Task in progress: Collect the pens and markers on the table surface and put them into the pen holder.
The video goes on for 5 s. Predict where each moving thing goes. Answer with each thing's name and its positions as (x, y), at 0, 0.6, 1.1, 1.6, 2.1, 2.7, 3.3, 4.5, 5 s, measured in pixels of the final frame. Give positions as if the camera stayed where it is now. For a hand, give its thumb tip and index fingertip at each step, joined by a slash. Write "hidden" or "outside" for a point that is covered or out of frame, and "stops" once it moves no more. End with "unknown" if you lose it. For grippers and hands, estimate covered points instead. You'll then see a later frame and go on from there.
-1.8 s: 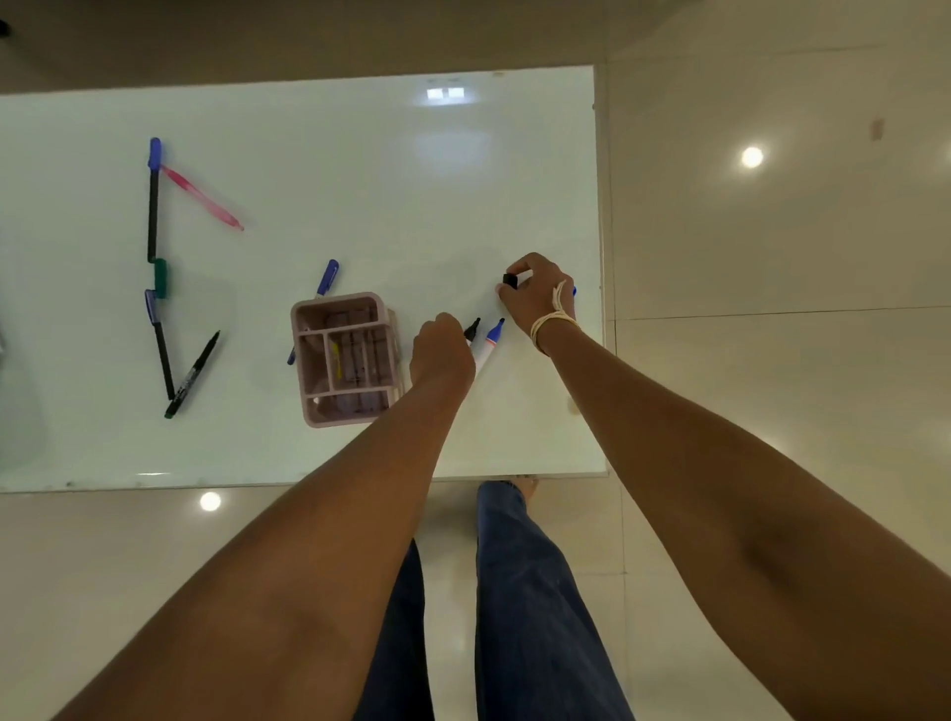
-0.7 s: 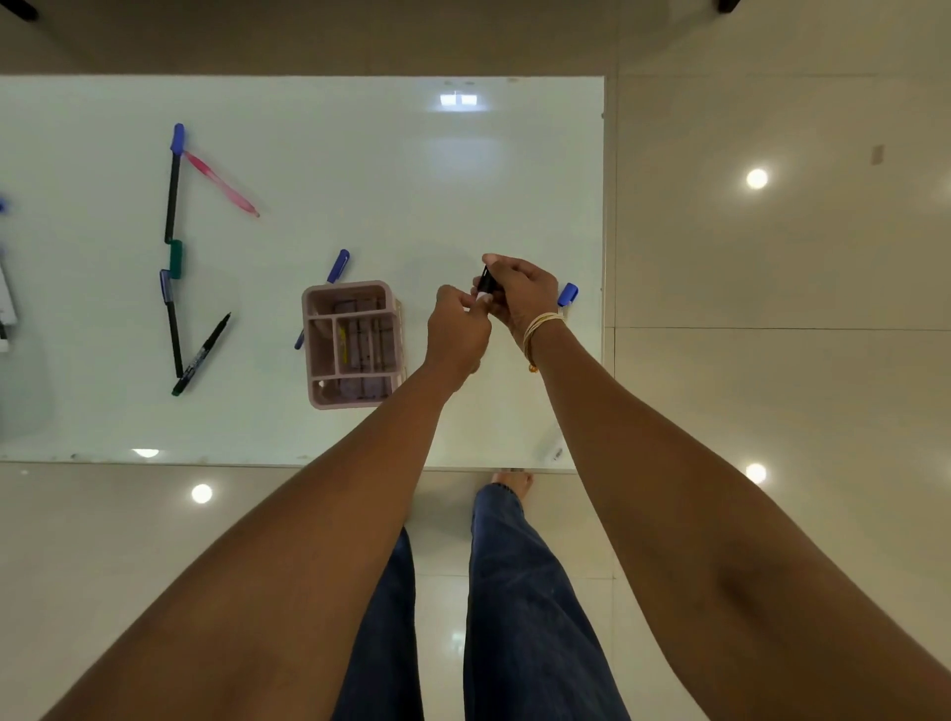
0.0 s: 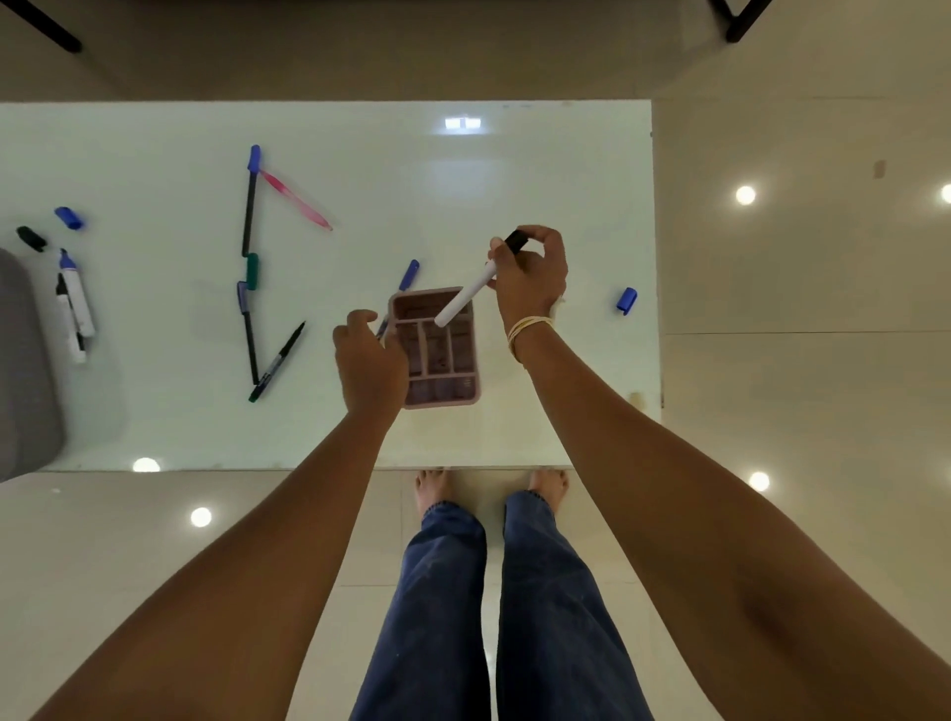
white marker with black tip: (473, 288) (436, 312) (461, 304) stops
black marker cap: (516, 241) (457, 301) (492, 289) stops
white marker with blue tip: (685, 453) (685, 453) (685, 453) (685, 453) (726, 401) (673, 383) (785, 363) (632, 308) (622, 335)
blue marker cap: (627, 300) (627, 300) (627, 300) (627, 300) (627, 300) (627, 300) (627, 300) (597, 292) (582, 284)
left hand: (392, 325)/(379, 317) (404, 333)/(398, 319) (468, 410)/(450, 372) (674, 436)/(663, 402) (666, 377)/(659, 339) (666, 381)/(652, 359) (650, 345)/(639, 338) (597, 282)/(591, 272) (515, 334)/(519, 316)
right hand: (497, 244)/(517, 231) (441, 272)/(436, 288) (579, 354)/(569, 338) (744, 451)/(728, 435) (696, 401)/(698, 386) (657, 384)/(655, 381) (721, 355)/(709, 354) (607, 301)/(597, 324) (589, 304)/(583, 331)

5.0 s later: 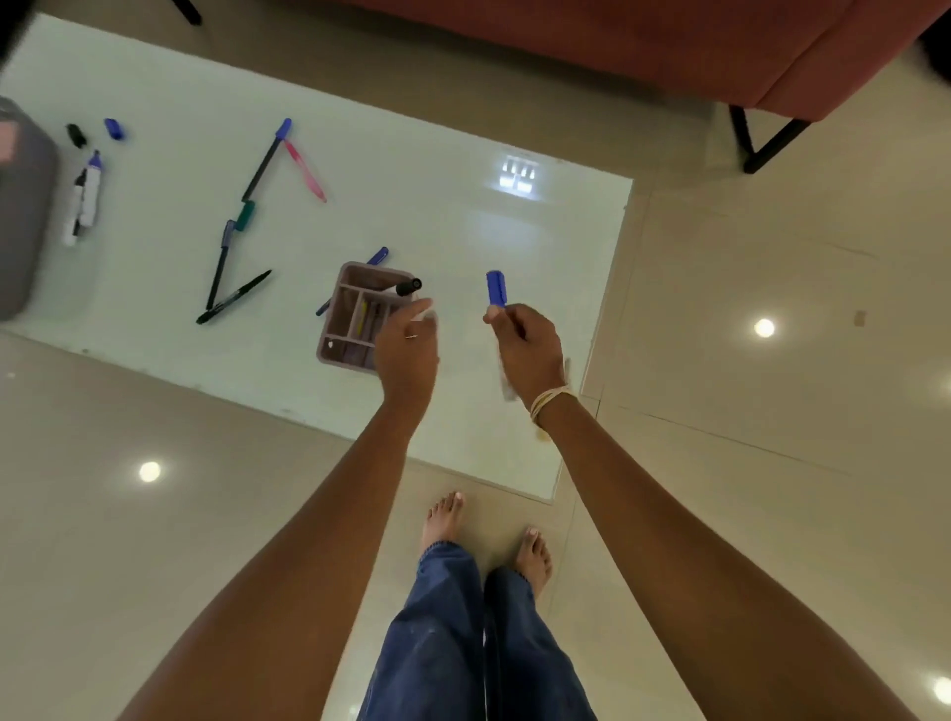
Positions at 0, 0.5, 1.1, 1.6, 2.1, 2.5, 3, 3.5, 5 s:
pink pen holder: (358, 317) (358, 317) (414, 304) (385, 294) stops
white marker with blue tip: (502, 330) (379, 267) (420, 257) stops
blue marker cap: (496, 288) (386, 257) (443, 254) stops
blue pen with patterned barrel: (369, 263) (369, 263) (369, 263) (368, 289) (326, 255) (402, 256) (397, 285) (391, 312) (391, 312)
thin black-barrelled green pen: (233, 297) (233, 297) (233, 297) (233, 297) (233, 297) (233, 297) (233, 297) (241, 293) (307, 265)
green pen cap: (244, 216) (244, 216) (244, 216) (244, 216) (244, 216) (244, 216) (244, 216) (244, 216) (260, 196)
left hand: (431, 318)/(441, 306) (314, 328)/(317, 317) (357, 308)/(371, 291) (311, 320)/(315, 311) (288, 303)/(293, 300) (339, 301)/(335, 285) (361, 329)/(362, 303) (214, 325)/(228, 315) (261, 194)/(254, 209)
right hand: (497, 308)/(487, 331) (357, 268)/(371, 261) (429, 243)/(447, 249) (370, 218)/(393, 204) (320, 232)/(334, 257) (394, 231)/(389, 245) (372, 251)/(381, 250) (249, 283)/(247, 270) (290, 259)/(297, 265)

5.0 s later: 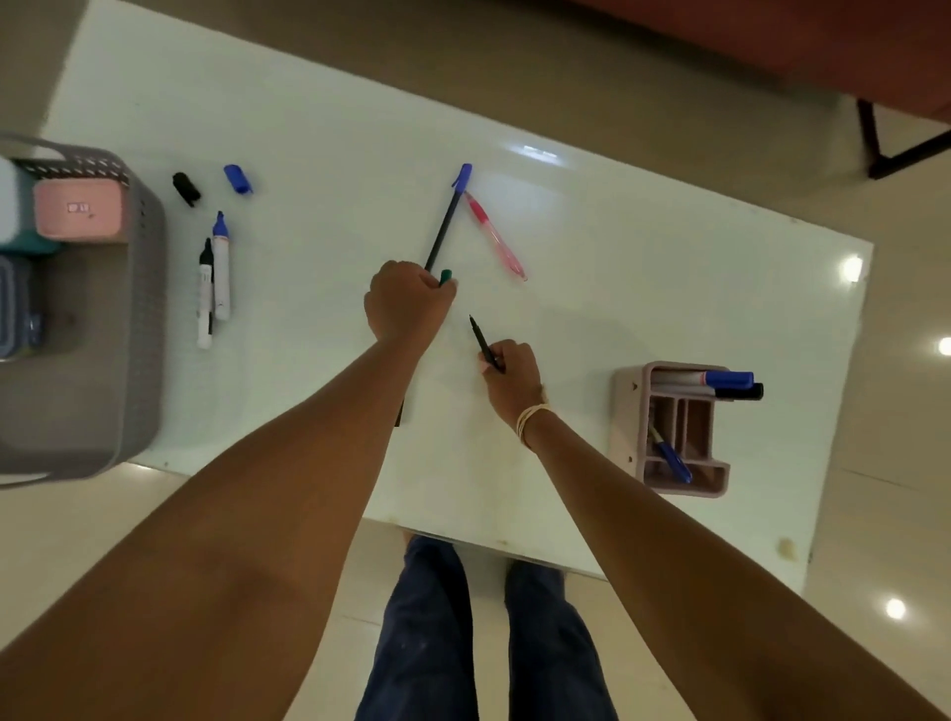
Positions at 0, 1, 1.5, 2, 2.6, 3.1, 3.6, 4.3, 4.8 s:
thin black-barrelled green pen: (487, 351) (496, 331) (506, 328) (652, 392) (731, 415) (681, 417) stops
green pen cap: (444, 277) (466, 274) (495, 293) (711, 355) (802, 400) (694, 401) stops
black pen with bright blue cap: (447, 217) (447, 217) (447, 217) (447, 217) (447, 217) (447, 217) (447, 217) (440, 251) (438, 348)
black pen with grey-blue cap: (400, 412) (400, 412) (400, 412) (400, 412) (400, 412) (400, 412) (400, 412) (401, 349) (420, 339)
left hand: (451, 277)/(434, 291) (464, 269)/(464, 278) (500, 299)/(497, 298) (574, 355)/(573, 354) (660, 422)/(620, 399) (645, 410)/(612, 381) (396, 332)/(405, 341) (409, 363)/(387, 359) (422, 338)/(424, 334)
right hand: (487, 357)/(487, 358) (503, 349)/(488, 337) (512, 309)/(483, 348) (721, 329)/(701, 383) (809, 387)/(792, 407) (772, 387)/(775, 372) (503, 309)/(480, 295) (441, 294)/(450, 279) (438, 380)/(432, 368)

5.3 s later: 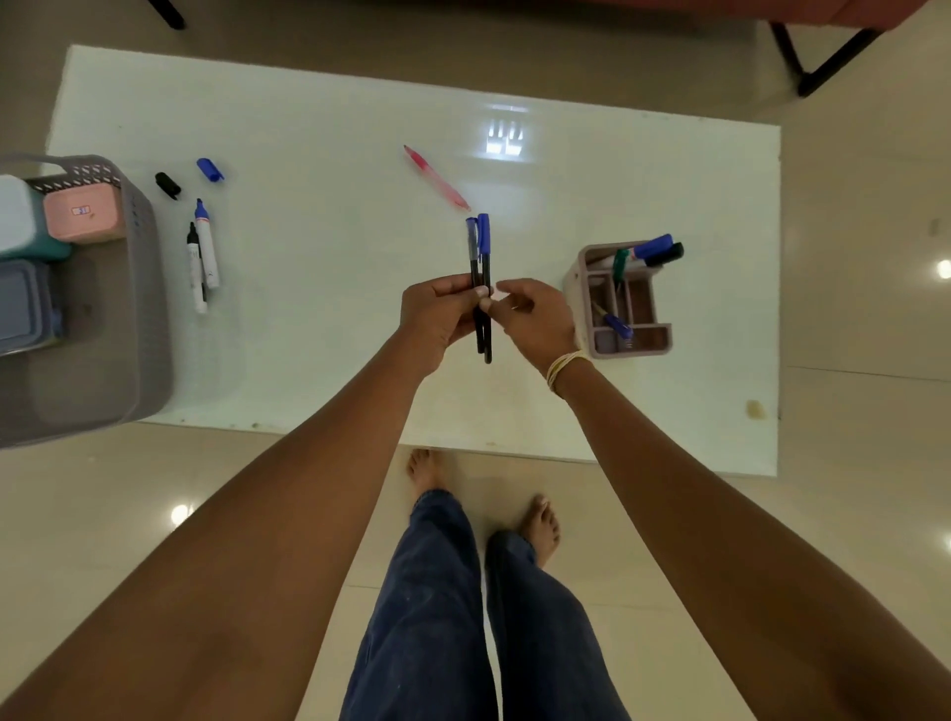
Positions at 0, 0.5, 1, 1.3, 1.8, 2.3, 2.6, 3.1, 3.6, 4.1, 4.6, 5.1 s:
pink pen holder: (620, 300) (620, 300) (620, 300) (620, 300) (620, 300) (620, 300) (620, 300) (620, 300) (620, 300) (620, 300) (581, 299) (376, 222)
black pen with bright blue cap: (486, 288) (721, 268) (692, 267) (697, 279) (663, 273) stops
black pen with grey-blue cap: (475, 285) (716, 258) (673, 278) (680, 289) (520, 247) (376, 209) stops
pink pen: (437, 177) (437, 177) (437, 177) (437, 177) (437, 177) (437, 177) (426, 170) (416, 270) (643, 235) (600, 278) (345, 173) (345, 173)
left hand: (490, 298)/(489, 287) (588, 319)/(582, 310) (591, 342)/(586, 307) (591, 340)/(587, 306) (564, 313)/(559, 287) (372, 304)/(356, 274) (365, 338)/(351, 270) (393, 357)/(365, 282) (530, 428)/(485, 346) (525, 460)/(485, 348) (514, 428)/(492, 357) (260, 351)/(276, 331)
right hand: (489, 296)/(496, 293) (717, 243)/(716, 238) (668, 273)/(669, 262) (673, 281)/(672, 264) (685, 237)/(685, 229) (446, 216)/(449, 192) (443, 199)/(447, 175) (422, 297)/(427, 300) (621, 264)/(634, 257) (624, 291)/(627, 292) (602, 336)/(600, 324) (388, 255)/(402, 253)

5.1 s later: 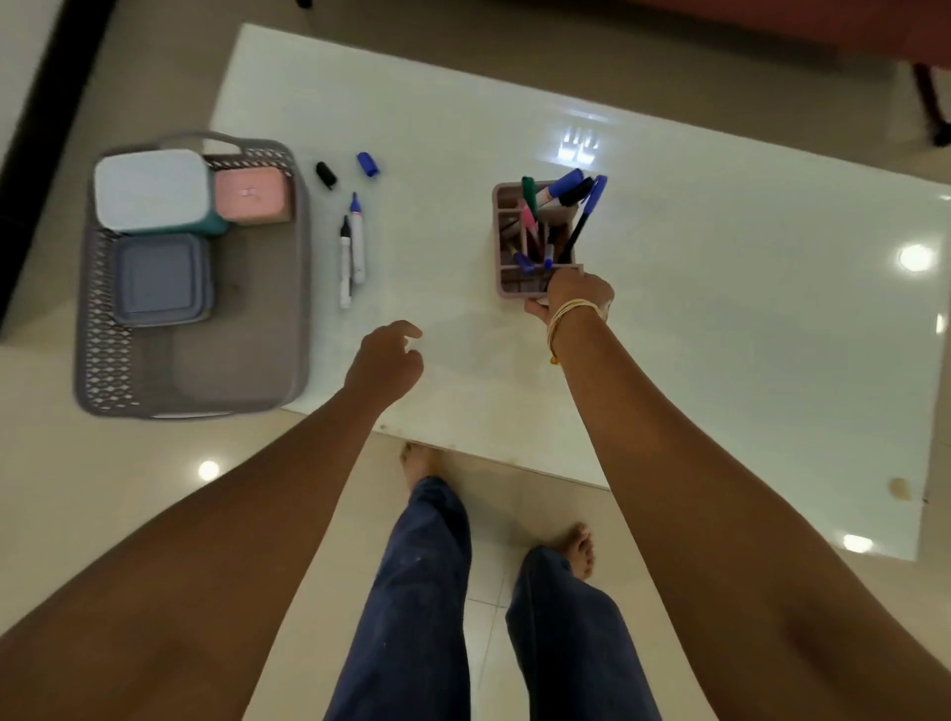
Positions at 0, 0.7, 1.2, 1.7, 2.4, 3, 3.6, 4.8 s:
pink pen holder: (536, 241) (507, 201) stops
white marker with blue tip: (357, 239) (357, 239) (377, 147) (402, 198) (428, 255) (430, 263) (547, 210) (528, 229)
blue marker cap: (367, 164) (367, 164) (364, 162) (397, 216) (388, 246) (417, 246) (556, 170) (523, 213)
white marker with black tip: (345, 263) (345, 263) (345, 263) (345, 263) (345, 263) (345, 263) (345, 263) (400, 279)
left hand: (408, 357)/(420, 337) (367, 311)/(344, 288) (376, 316)/(341, 254) (379, 321)/(341, 253) (380, 231)/(394, 238) (403, 222)/(425, 225) (455, 216)/(460, 222) (370, 311)/(340, 279)
right hand: (556, 279)/(560, 276) (360, 216)/(379, 218) (366, 148)/(384, 153) (384, 212)/(409, 209) (409, 262)/(420, 262) (426, 259)/(425, 280) (536, 190)/(542, 214) (387, 275)/(414, 261)

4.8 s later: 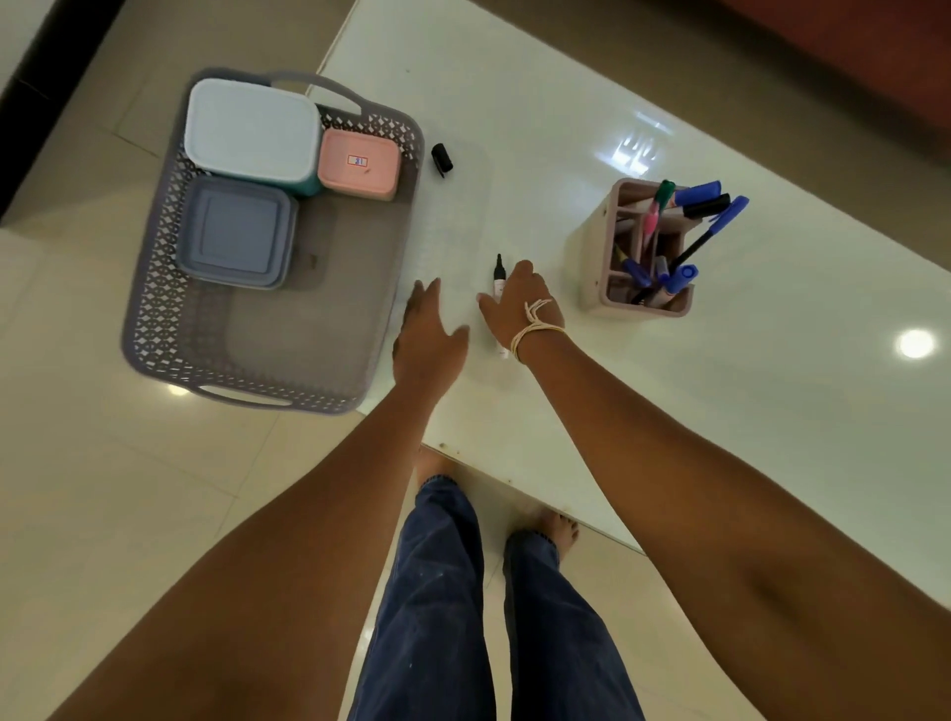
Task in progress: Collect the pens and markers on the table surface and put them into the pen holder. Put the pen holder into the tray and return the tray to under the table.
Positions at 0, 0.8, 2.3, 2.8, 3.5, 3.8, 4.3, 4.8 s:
pink pen holder: (639, 250) (639, 250) (639, 250) (639, 250) (639, 250) (642, 249) (550, 254) (314, 273)
white marker with black tip: (499, 297) (454, 158) (593, 335) (680, 259) (647, 302) stops
black marker cap: (441, 159) (441, 168) (579, 321) (750, 218) (657, 307) stops
left hand: (460, 324)/(433, 280) (489, 308)/(435, 262) (565, 295)/(582, 295) (575, 297)/(584, 293) (595, 276)/(586, 267) (603, 292)/(586, 263) (515, 305)/(496, 283) (272, 309)/(277, 302)
right hand: (487, 291)/(516, 279) (436, 169)/(458, 168) (586, 320)/(567, 318) (692, 225)/(699, 221) (714, 275)/(711, 269) (671, 275)/(662, 280) (572, 282)/(577, 290) (338, 290)/(350, 297)

